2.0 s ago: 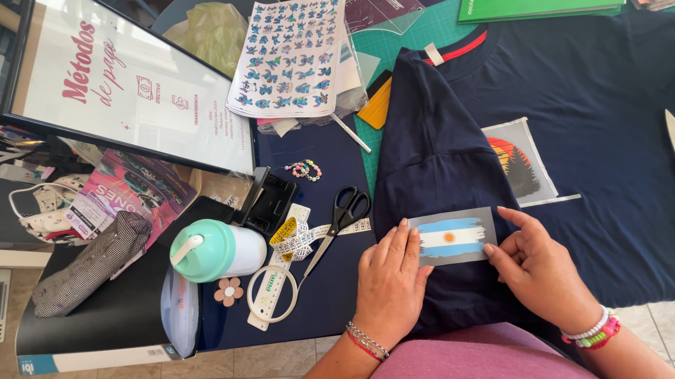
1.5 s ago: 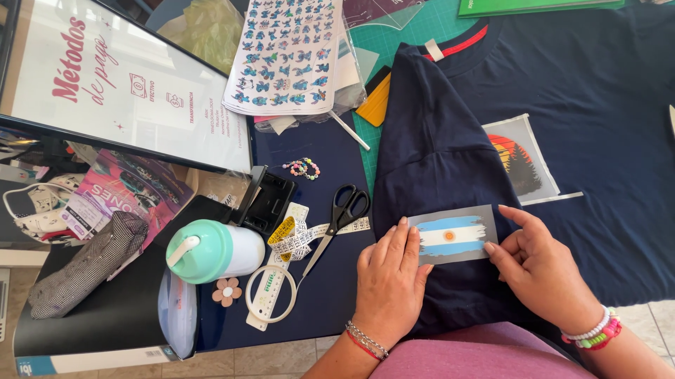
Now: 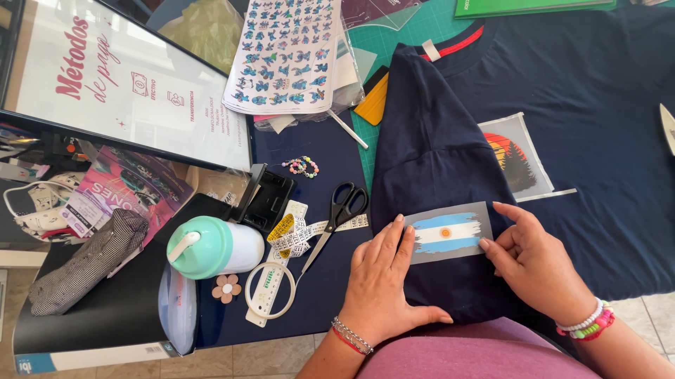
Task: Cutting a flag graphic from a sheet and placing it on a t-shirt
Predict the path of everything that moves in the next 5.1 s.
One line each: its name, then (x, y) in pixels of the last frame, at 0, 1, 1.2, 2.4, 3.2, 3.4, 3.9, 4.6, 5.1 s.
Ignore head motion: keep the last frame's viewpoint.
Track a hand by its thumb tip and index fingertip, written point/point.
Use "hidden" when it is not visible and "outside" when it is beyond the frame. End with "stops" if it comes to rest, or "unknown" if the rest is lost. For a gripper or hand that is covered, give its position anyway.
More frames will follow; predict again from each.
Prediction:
left hand: (451, 322)/(412, 226) (444, 340)/(408, 229) (444, 340)/(409, 229) (443, 339)/(409, 234) (444, 337)/(411, 236) (442, 341)/(409, 235) (476, 303)/(465, 223) (457, 313)/(442, 236) (445, 298)/(436, 248)
right hand: (487, 247)/(494, 207) (484, 248)/(492, 208) (483, 249)/(493, 206) (480, 250)/(482, 216) (451, 271)/(439, 241) (435, 290)/(416, 245) (454, 285)/(432, 240) (441, 206)/(433, 197) (342, 183)/(336, 176)

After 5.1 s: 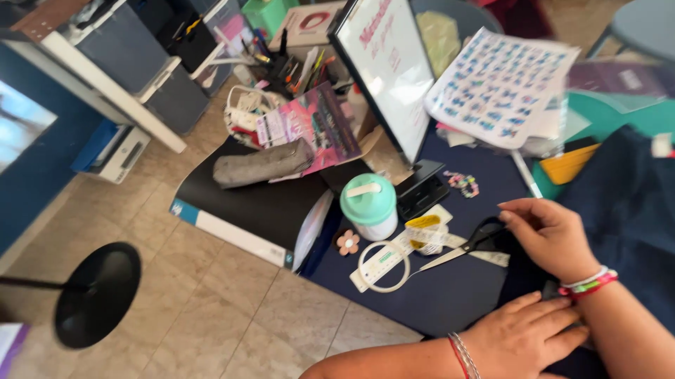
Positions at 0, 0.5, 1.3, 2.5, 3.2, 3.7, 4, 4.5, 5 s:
black-handled scissors: (468, 246) (471, 246) (495, 251) (581, 212) (590, 213) (569, 211) (523, 213) (492, 244) (480, 243)
thin white tape roll: (384, 266) (389, 262) (409, 262) (396, 276) (415, 267) (420, 270) (434, 271) (435, 271) (440, 274)
left hand: outside/(585, 328) (418, 282)/(417, 267) (425, 270)/(427, 270) (415, 291)/(420, 265) (528, 208)/(525, 206) (505, 197)/(502, 193) (491, 207)/(496, 201) (458, 200)/(468, 193) (480, 204)/(485, 188)
right hand: (505, 217)/(502, 208) (486, 253)/(472, 230) (495, 243)/(480, 231) (530, 204)/(529, 205) (532, 207)/(534, 204) (530, 209)/(528, 185) (498, 236)/(497, 203) (484, 277)/(480, 229) (478, 274)/(475, 236)

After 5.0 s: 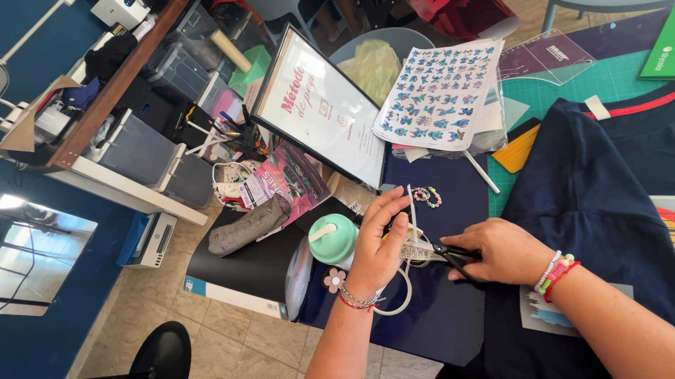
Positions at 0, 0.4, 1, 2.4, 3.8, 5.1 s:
black-handled scissors: (438, 248) (439, 234) (447, 218) (469, 210) stops
thin white tape roll: (388, 291) (397, 277) (426, 230) (433, 238) (429, 243) (429, 243)
yellow and white measuring tape: (416, 248) (419, 239) (422, 228) (427, 217) stops
narrow strip of tape: hidden (400, 220) (419, 284) (445, 276) (665, 228) (575, 300)
left hand: (403, 218)/(411, 201) (410, 251)/(398, 213) (395, 278)/(419, 262) (433, 266)/(447, 245) (569, 335)/(583, 331) (562, 323)/(570, 316)
right hand: (450, 277)/(442, 241) (445, 263)/(454, 240) (450, 244)/(458, 230) (461, 231)/(457, 232) (608, 205)/(610, 207) (566, 291)/(592, 281)

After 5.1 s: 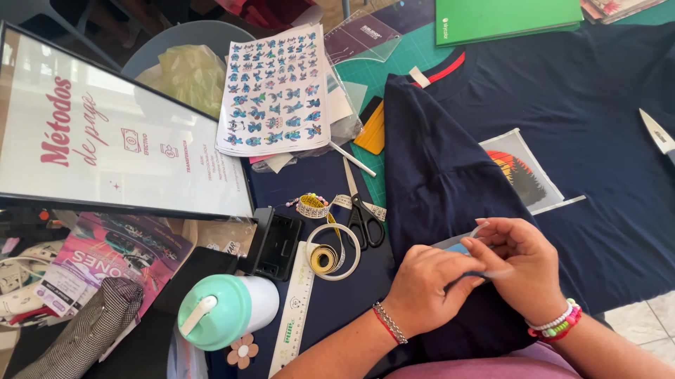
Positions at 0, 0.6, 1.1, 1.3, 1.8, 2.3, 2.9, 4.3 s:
narrow strip of tape: (477, 251) (476, 241) (471, 235) (470, 235) (469, 237) (470, 235) (475, 233) (480, 231)
left hand: (479, 277)/(481, 268) (462, 256)/(462, 255) (456, 244)/(460, 237) (450, 239)/(458, 234) (453, 240)/(458, 227) (464, 244)/(461, 236) (467, 244)/(464, 246) (469, 247)/(462, 245)
right hand: (466, 244)/(480, 226) (493, 228)/(494, 225) (491, 228)/(494, 225) (491, 227)/(493, 224) (487, 228)/(489, 227) (488, 225)/(492, 224) (487, 225)/(490, 224) (508, 227)/(508, 211)

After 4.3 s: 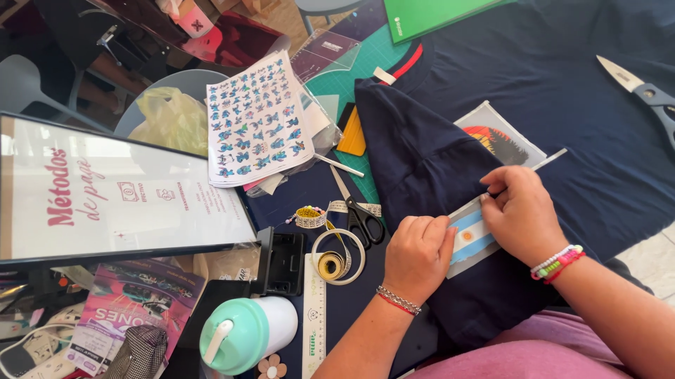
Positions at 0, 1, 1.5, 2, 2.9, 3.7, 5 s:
left hand: (452, 226)/(446, 225) (451, 226)/(445, 221) (450, 235)/(437, 221) (450, 237)/(434, 224) (417, 233)/(430, 220) (424, 231)/(430, 226) (422, 246)/(422, 241)
right hand: (489, 200)/(485, 185) (487, 238)/(452, 216) (482, 241)/(446, 223) (483, 239)/(444, 225) (485, 241)/(443, 227) (480, 242)/(443, 227) (483, 242)/(435, 231)

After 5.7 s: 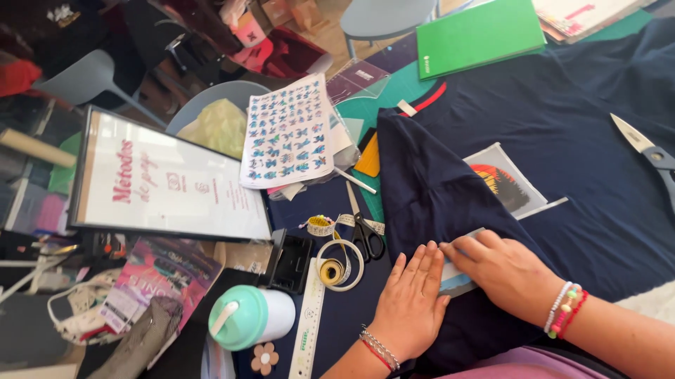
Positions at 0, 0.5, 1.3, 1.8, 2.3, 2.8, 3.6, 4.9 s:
thin white tape roll: (340, 265) (340, 265) (340, 265) (340, 265) (340, 265) (340, 257) (324, 313) (327, 224)
yellow and white measuring tape: (327, 243) (327, 243) (327, 243) (328, 215) (317, 217) (294, 208) (245, 213) (245, 213)
left hand: (448, 297)/(441, 253) (444, 293)/(441, 253) (379, 296)/(377, 288) (322, 220)/(325, 214) (320, 218)/(323, 230) (329, 228)/(334, 220) (310, 333)/(286, 302) (326, 210)/(323, 213)
right hand: (470, 271)/(444, 248) (505, 247)/(483, 222) (363, 229)/(354, 224) (353, 219)/(349, 210) (346, 212)/(344, 209) (349, 218)/(346, 213) (353, 195)/(352, 193) (346, 200)/(344, 180)

